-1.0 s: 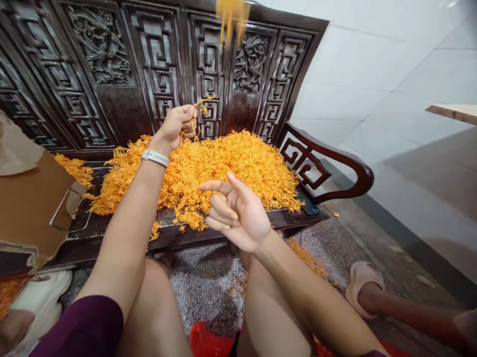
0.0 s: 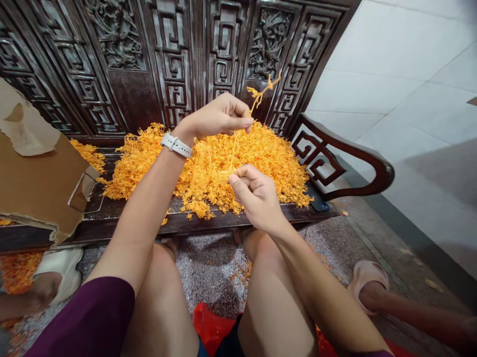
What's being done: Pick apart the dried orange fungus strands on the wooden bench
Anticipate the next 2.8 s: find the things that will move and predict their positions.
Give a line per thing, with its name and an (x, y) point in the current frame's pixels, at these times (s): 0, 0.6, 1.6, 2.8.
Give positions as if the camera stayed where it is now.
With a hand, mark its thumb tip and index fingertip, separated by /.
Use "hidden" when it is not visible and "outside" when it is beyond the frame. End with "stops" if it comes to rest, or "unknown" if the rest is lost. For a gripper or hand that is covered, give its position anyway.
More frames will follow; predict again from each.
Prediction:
branched orange fungus strand: (250, 111) (217, 86) (211, 86) (228, 89)
left hand: (259, 127)/(246, 128) (227, 95)/(217, 102) (231, 88)/(219, 100) (238, 89)/(234, 101)
right hand: (232, 171)/(236, 183) (247, 156)/(247, 162) (219, 333)/(230, 318) (203, 216)/(214, 215)

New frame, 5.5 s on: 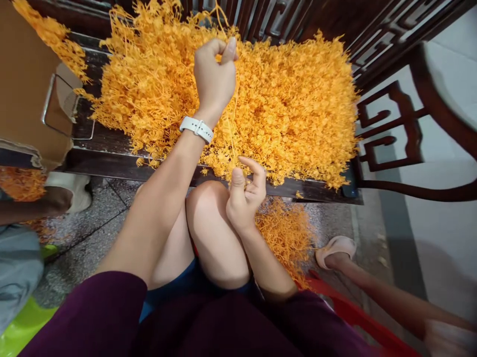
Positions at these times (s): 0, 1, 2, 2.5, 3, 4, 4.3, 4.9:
branched orange fungus strand: (233, 64) (185, 39) (233, 80) (255, 108) (293, 73) (244, 93) (249, 99) (231, 101)
left hand: (232, 36)/(233, 61) (196, 27)/(200, 41) (240, 39)/(240, 60) (271, 79)/(268, 94) (257, 92)/(252, 105) (253, 75)/(256, 78) (253, 87)/(259, 84) unknown
right hand: (236, 169)/(238, 153) (235, 204)/(232, 188) (224, 202)/(210, 199) (257, 150)/(264, 132) (247, 147)/(247, 153) (239, 169)/(243, 175) (238, 175)/(243, 182) (324, 146)/(326, 131)

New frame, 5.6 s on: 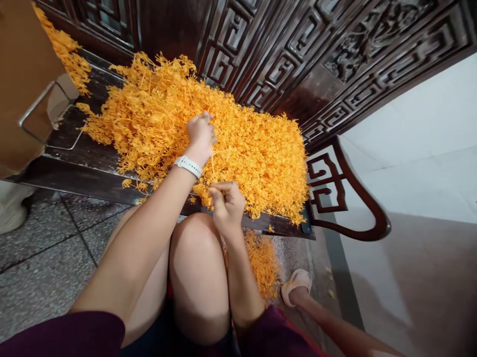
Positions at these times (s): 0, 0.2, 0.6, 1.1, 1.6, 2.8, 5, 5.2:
branched orange fungus strand: (212, 144) (199, 131) (206, 138) (217, 152) (221, 158) (229, 156) hidden (229, 161)
small wad of orange fungus stems: hidden hidden hidden hidden hidden hidden (343, 300) (309, 267)
left hand: (211, 109)/(213, 118) (197, 102)/(199, 110) (209, 104)/(208, 112) (220, 116)/(219, 121) (221, 125)/(222, 127) (235, 133)/(230, 138) unknown
right hand: (213, 187)/(211, 191) (155, 328)/(150, 329) (272, 181)/(262, 177) (257, 172)/(223, 168) (233, 185)/(238, 177) (247, 185)/(244, 192) (373, 291)/(347, 296) (330, 254)/(310, 260)

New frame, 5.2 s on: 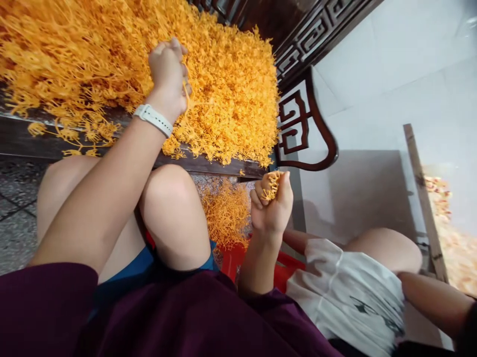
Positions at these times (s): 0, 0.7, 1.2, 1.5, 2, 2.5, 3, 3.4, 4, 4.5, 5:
branched orange fungus strand: (186, 84) (159, 51) (183, 71) (193, 82) (203, 95) (193, 98) (179, 69) (207, 69) (215, 107) (209, 142) (221, 148)
left hand: (192, 31)/(196, 54) outside outside/(173, 26) outside/(196, 37) (210, 26)/(204, 55) outside/(184, 45) (190, 7)/(185, 30) outside/(224, 15) (219, 54)/(220, 75) (243, 77)/(237, 91) (265, 143)/(237, 144)
right hand: (291, 169)/(273, 180) (198, 143)/(200, 134) (231, 114)/(210, 113) (245, 117)/(225, 122) (248, 128)/(235, 138) (231, 156)/(226, 167) (269, 157)/(256, 166) (304, 77)/(285, 97) (233, 123)/(245, 108) (273, 112)/(260, 120) (300, 90)/(275, 102)

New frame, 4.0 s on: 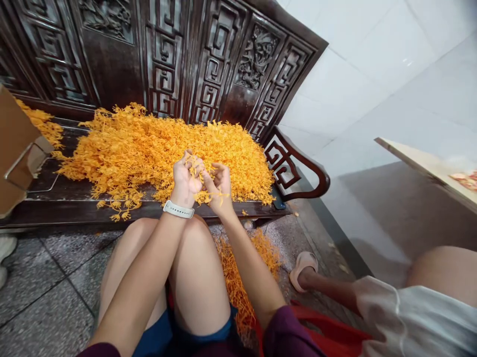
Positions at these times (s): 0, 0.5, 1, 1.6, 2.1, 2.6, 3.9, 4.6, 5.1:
branched orange fungus strand: (194, 169) (194, 189) (204, 191) (214, 180) (230, 180) (155, 156) (180, 183) (185, 171) (193, 185)
left hand: (191, 146)/(192, 155) (206, 152)/(205, 158) (228, 182)/(214, 186) (227, 168)/(211, 185) (242, 180)/(217, 185) (143, 137)/(154, 153) (175, 144)/(173, 160) (185, 151)/(182, 164) (198, 164)/(189, 175)
right hand: (203, 174)/(212, 165) (235, 163)/(232, 169) (240, 150)/(233, 158) (236, 154)/(232, 167) (276, 192)/(265, 197) (251, 158)/(257, 146) unknown

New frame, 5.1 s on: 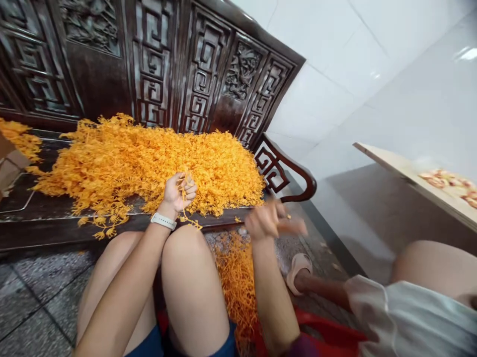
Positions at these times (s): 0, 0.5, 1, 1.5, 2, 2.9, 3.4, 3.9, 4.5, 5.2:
branched orange fungus strand: (183, 193) (196, 203) (191, 185) (226, 196) (244, 217) hidden hidden hidden hidden hidden
left hand: (188, 172)/(179, 183) (205, 178)/(193, 188) (193, 173)/(188, 181) (228, 184)/(232, 188) (236, 208)/(240, 206) (199, 199)/(195, 197) (146, 176)/(150, 174) (132, 187)/(136, 182) (114, 172)/(111, 172) (131, 151)/(133, 150)
right hand: (253, 188)/(241, 193) (225, 196)/(223, 209) (283, 215)/(264, 218) (240, 219)/(237, 212) (234, 226)/(241, 229) (252, 269)/(252, 268) (244, 269)/(247, 271) unknown

